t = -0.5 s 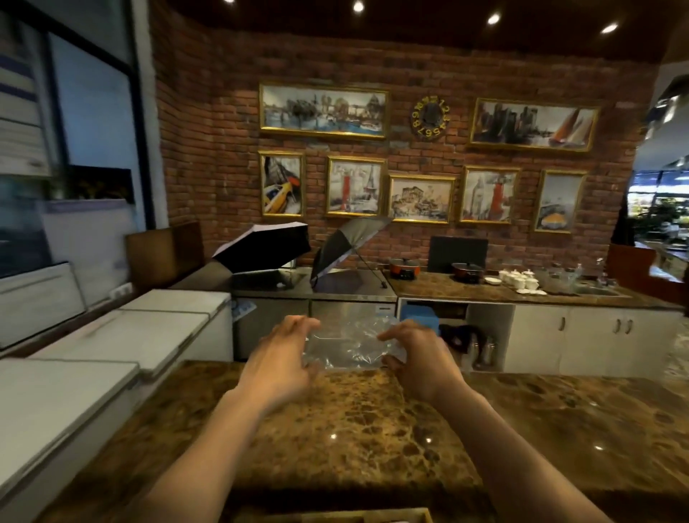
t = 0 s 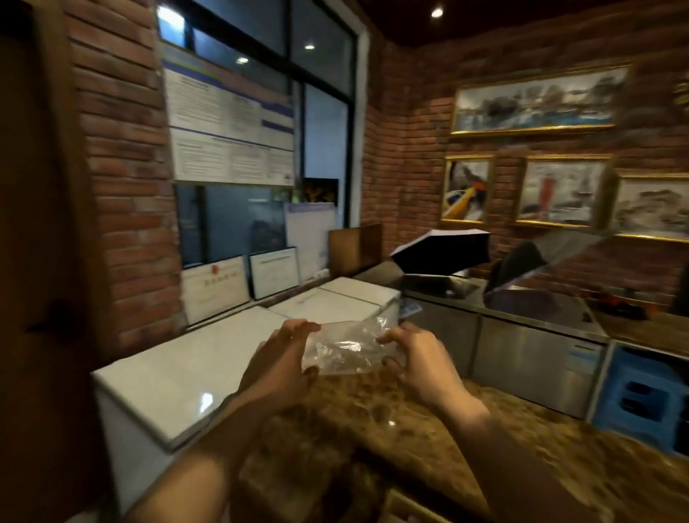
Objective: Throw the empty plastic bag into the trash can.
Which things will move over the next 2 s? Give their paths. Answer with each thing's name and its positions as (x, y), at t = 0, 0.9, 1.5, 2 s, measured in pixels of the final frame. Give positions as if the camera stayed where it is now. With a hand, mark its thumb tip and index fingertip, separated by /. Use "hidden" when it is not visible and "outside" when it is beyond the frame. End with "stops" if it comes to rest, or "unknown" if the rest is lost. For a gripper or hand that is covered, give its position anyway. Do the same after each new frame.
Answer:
clear plastic bag: (349, 346) outside outside outside
left hand: (333, 367)/(324, 325) outside outside outside
right hand: (383, 361)/(375, 340) (44, 471)/(24, 451) outside outside

